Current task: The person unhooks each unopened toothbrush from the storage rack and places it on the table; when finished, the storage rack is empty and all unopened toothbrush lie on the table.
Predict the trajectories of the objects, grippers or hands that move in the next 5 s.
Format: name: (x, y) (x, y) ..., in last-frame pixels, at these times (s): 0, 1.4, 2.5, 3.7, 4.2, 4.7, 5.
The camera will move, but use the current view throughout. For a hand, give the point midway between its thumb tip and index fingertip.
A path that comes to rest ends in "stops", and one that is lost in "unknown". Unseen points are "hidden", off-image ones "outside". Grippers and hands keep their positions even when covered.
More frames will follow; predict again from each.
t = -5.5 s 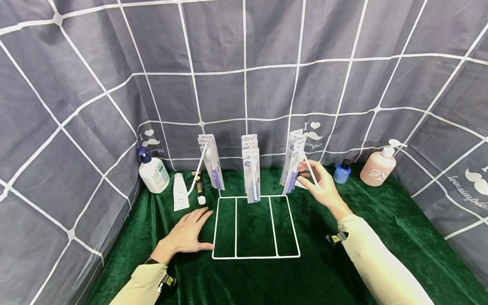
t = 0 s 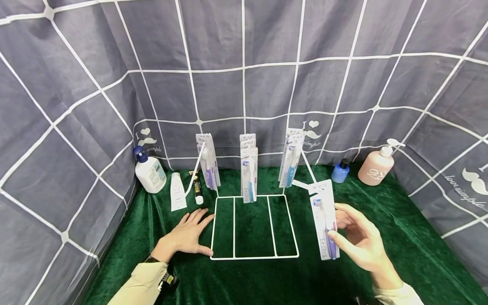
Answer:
packaged purple toothbrush: (325, 220) (318, 219) (305, 233) (305, 237) stops
right hand: (336, 221) (326, 210) (306, 219) (307, 227) (307, 231) (307, 223) (306, 205)

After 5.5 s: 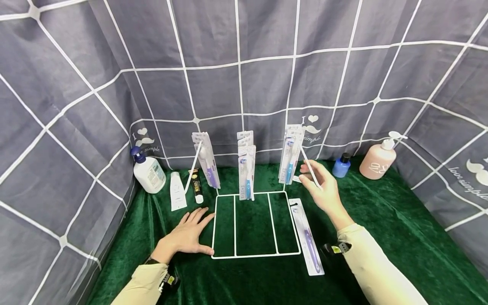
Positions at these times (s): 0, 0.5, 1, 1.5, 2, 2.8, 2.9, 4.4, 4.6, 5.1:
packaged blue toothbrush: (291, 158) (291, 158) (289, 163) (290, 166) (293, 173) (303, 196) (305, 198) (332, 213) (327, 214) (324, 224)
right hand: (306, 170) (297, 162) (296, 163) (300, 161) (304, 169) (314, 193) (315, 194) (345, 205) (339, 203) (327, 208)

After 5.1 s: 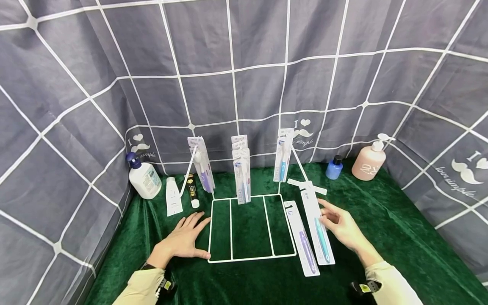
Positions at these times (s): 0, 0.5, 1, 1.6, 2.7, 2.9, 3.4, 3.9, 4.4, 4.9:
packaged blue toothbrush: (317, 224) (317, 232) (316, 234) stops
packaged blue toothbrush: (284, 156) (284, 156) (284, 156) (284, 156) (284, 156) (284, 156) (282, 156) (284, 158) (286, 164) (291, 175)
right hand: (320, 209) (318, 218) (319, 221) (317, 215) (294, 156) (292, 157) (289, 159) (294, 155) (296, 160) (300, 170)

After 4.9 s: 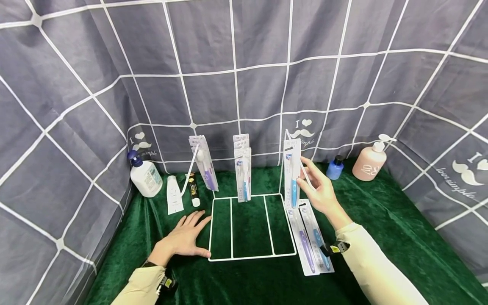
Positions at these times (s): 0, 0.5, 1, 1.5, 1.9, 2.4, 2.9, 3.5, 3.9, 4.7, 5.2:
packaged blue toothbrush: (292, 175) (300, 187) (310, 205) (322, 222) (334, 226) (345, 212) (338, 220) (335, 232) (334, 234) (322, 215) (322, 215)
right hand: (302, 170) (308, 184) (317, 200) (326, 213) (338, 215) (349, 200) (339, 205) (332, 216) (332, 218) (335, 220) (311, 200)

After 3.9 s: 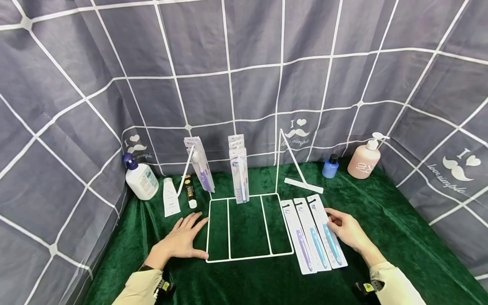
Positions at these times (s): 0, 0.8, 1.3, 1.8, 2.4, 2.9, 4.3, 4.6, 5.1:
packaged blue toothbrush: (327, 231) (313, 213) stops
packaged blue toothbrush: (239, 176) (239, 176) (239, 176) (239, 176) (239, 176) (239, 176) (243, 186) (244, 191) (246, 202)
right hand: (328, 216) (331, 219) (306, 199) (279, 186) (255, 178) (247, 179) (250, 181) (250, 187) (252, 197)

